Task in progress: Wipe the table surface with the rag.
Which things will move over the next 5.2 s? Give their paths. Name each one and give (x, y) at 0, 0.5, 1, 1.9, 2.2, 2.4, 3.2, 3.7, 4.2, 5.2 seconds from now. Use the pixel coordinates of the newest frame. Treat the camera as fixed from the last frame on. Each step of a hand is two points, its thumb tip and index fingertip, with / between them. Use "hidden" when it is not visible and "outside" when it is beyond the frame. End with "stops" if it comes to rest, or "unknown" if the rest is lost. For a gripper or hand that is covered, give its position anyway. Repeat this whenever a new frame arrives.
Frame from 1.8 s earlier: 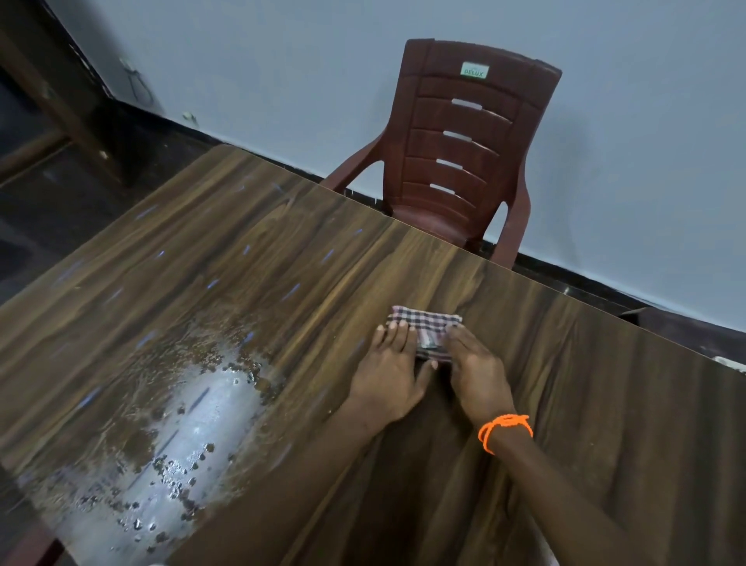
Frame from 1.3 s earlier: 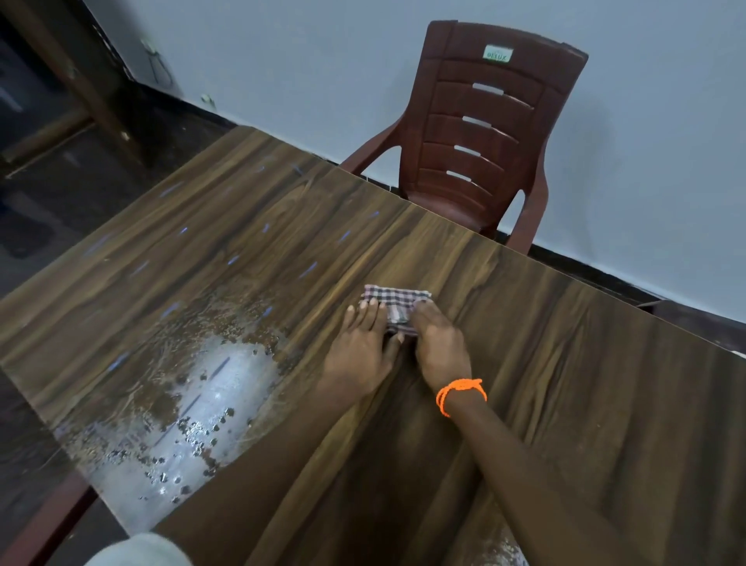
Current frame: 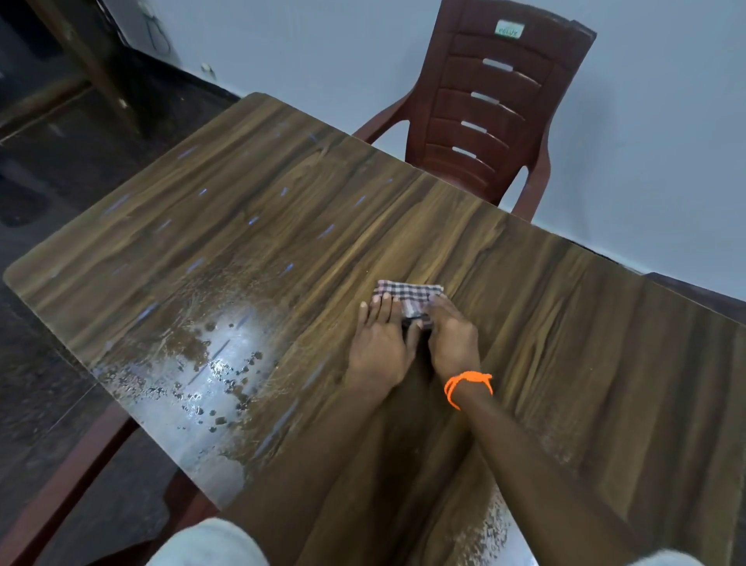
checkered rag: (408, 302) (371, 356) (350, 329) (303, 389) (321, 440) (328, 413) (270, 499) (212, 479) (222, 443) (137, 422)
left hand: (416, 323)/(393, 300) (380, 390)/(357, 358) (357, 351)/(335, 330) (311, 423)/(285, 393) (338, 486)/(306, 438) (337, 450)/(309, 404) outside/(252, 493) (200, 528)/(200, 464) (207, 477)/(215, 423) (96, 464)/(140, 407)
right hand: (437, 328)/(424, 313) (406, 381)/(392, 359) (374, 350)/(365, 336) (336, 418)/(320, 395) (358, 477)/(343, 447) (353, 439)/(346, 422) (300, 552)/(291, 512) (228, 528)/(223, 504) (235, 480)/(236, 461) (145, 456)/(150, 431)

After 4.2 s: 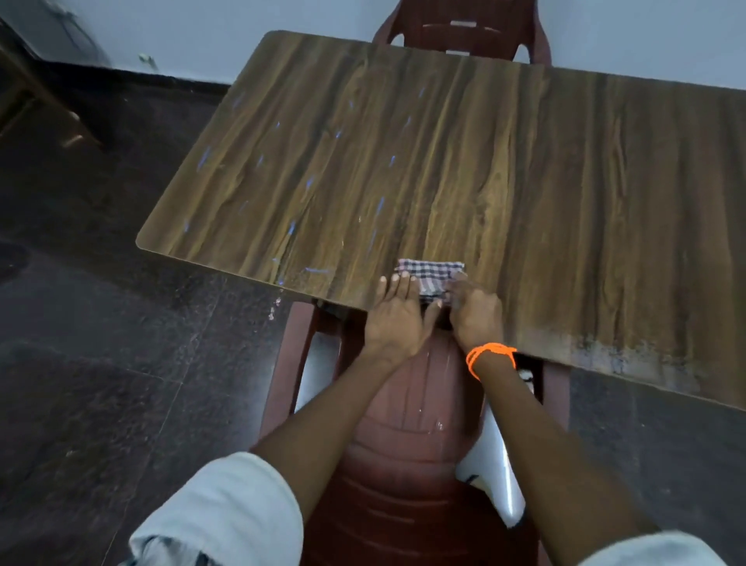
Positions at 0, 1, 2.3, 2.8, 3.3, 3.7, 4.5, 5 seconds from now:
checkered rag: (430, 280) (358, 287) (402, 213) (396, 226) (384, 187) (420, 190) (418, 160) (394, 144)
left hand: (436, 301)/(410, 276) (350, 320)/(344, 285) (384, 230)/(388, 209) (371, 250)/(381, 220) (361, 215)/(367, 189) (401, 213)/(407, 182) (404, 174)/(405, 153) (379, 160)/(382, 146)
right hand: (455, 298)/(446, 289) (381, 305)/(371, 290) (409, 240)/(412, 221) (404, 260)/(405, 241) (389, 215)/(394, 198) (429, 217)/(432, 201) (430, 187)/(430, 169) (409, 171)/(407, 152)

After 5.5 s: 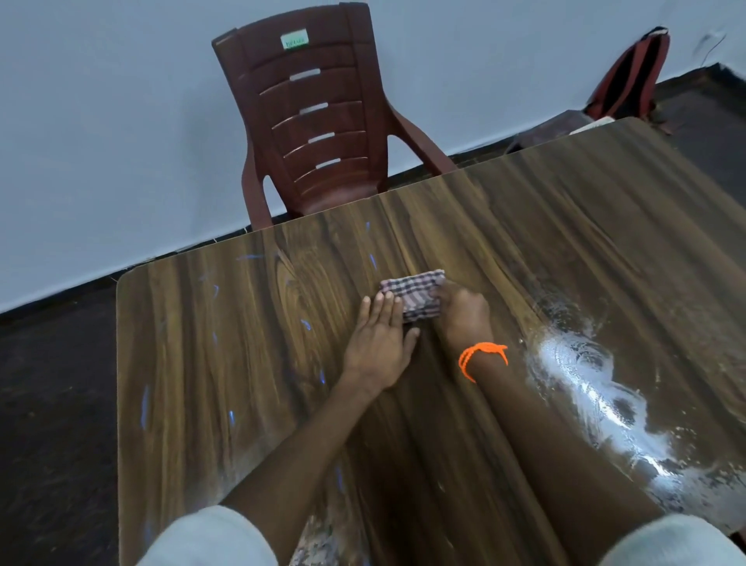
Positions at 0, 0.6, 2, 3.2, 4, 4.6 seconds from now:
checkered rag: (414, 295) (420, 295) (387, 273) (374, 201) (358, 249) (295, 243)
left hand: (415, 327)/(393, 294) (429, 320)/(405, 290) (401, 302)/(374, 275) (376, 215)/(362, 207) (365, 266)/(347, 255) (300, 259)/(286, 258)
right hand: (443, 306)/(432, 295) (444, 311)/(435, 298) (415, 287)/(403, 272) (400, 210)/(387, 204) (393, 257)/(376, 244) (325, 250)/(312, 245)

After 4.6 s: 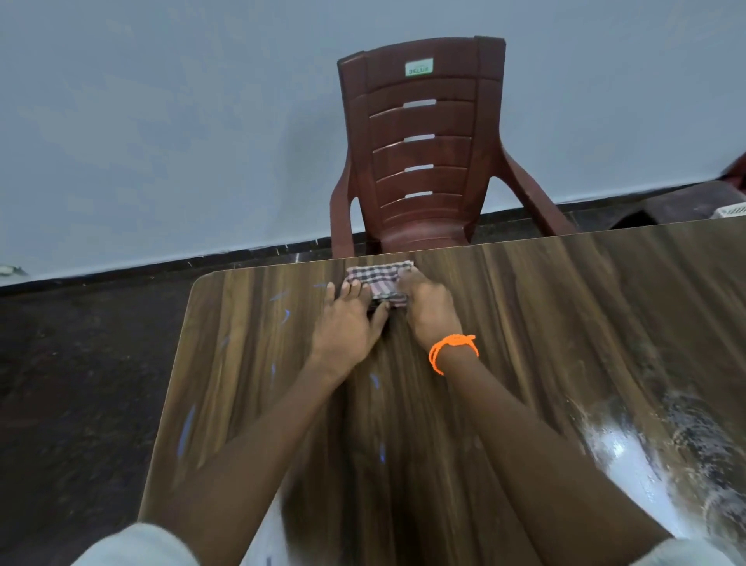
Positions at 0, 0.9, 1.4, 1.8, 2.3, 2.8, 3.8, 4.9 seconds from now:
checkered rag: (380, 284) (384, 348) (444, 386) (398, 414) (453, 443) (419, 525) outside outside
left hand: (383, 303)/(366, 297) (390, 386)/(360, 349) (456, 433)/(421, 377) (413, 472)/(377, 418) (462, 499)/(425, 437) outside/(394, 546) outside outside
right hand: (413, 298)/(399, 290) (408, 373)/(398, 354) (482, 420)/(463, 392) (437, 445)/(418, 415) (489, 486)/(475, 453) (459, 565)/(448, 526) outside outside

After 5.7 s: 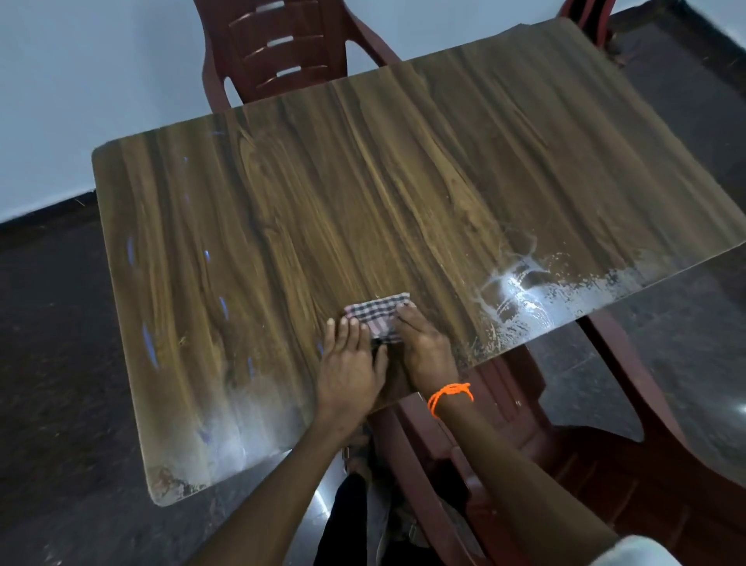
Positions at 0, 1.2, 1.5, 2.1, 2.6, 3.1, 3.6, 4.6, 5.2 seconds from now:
checkered rag: (379, 317) (378, 399) (332, 366) (349, 366) (318, 383) (290, 301) (324, 286) (274, 224) (291, 222)
left hand: (379, 347)/(357, 329) (401, 446)/(365, 405) (349, 400)/(313, 365) (361, 410)/(328, 370) (340, 450)/(306, 405) (297, 342)/(271, 306) (324, 322)/(304, 290) (278, 253)/(256, 229) (294, 250)/(273, 226)
right hand: (405, 339)/(391, 322) (418, 414)/(396, 394) (356, 380)/(342, 364) (385, 384)/(366, 361) (354, 403)/(335, 380) (320, 315)/(308, 302) (357, 303)/(339, 285) (307, 236)/(292, 219) (323, 236)/(307, 220)

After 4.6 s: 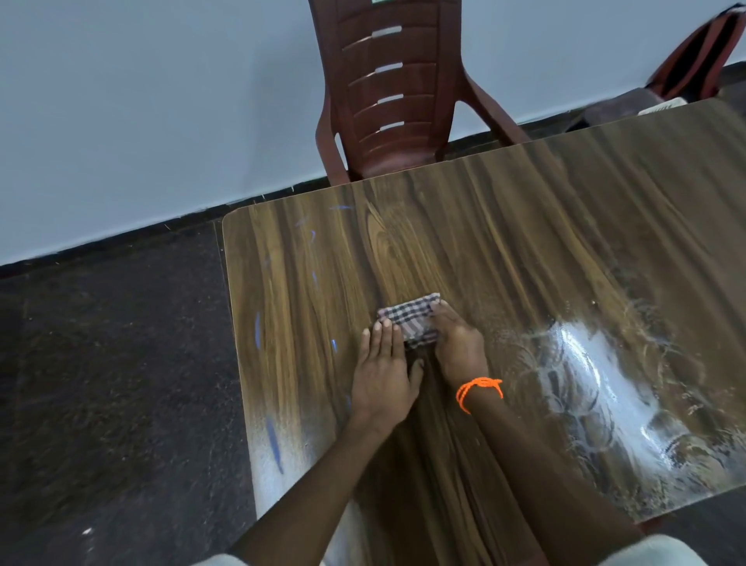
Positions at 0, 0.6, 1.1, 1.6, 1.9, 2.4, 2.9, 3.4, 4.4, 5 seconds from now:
checkered rag: (410, 321) (428, 321) (395, 330) (390, 263) (389, 299) (385, 233) (406, 241) (362, 237) (353, 213) (317, 201)
left hand: (418, 359)/(391, 325) (434, 358)/(407, 321) (408, 371)/(381, 342) (394, 292)/(370, 267) (402, 332)/(374, 309) (387, 252)/(367, 235) (414, 265)/(390, 239) (374, 259)/(348, 245) (358, 228)/(348, 222) (311, 216)/(306, 202)
right hand: (443, 337)/(427, 316) (462, 341)/(446, 320) (433, 345)/(415, 327) (419, 278)/(404, 259) (426, 313)/(409, 297) (410, 244)/(399, 235) (437, 251)/(426, 239) (389, 240)/(378, 233) (374, 224)/(370, 220) (338, 208)/(320, 202)

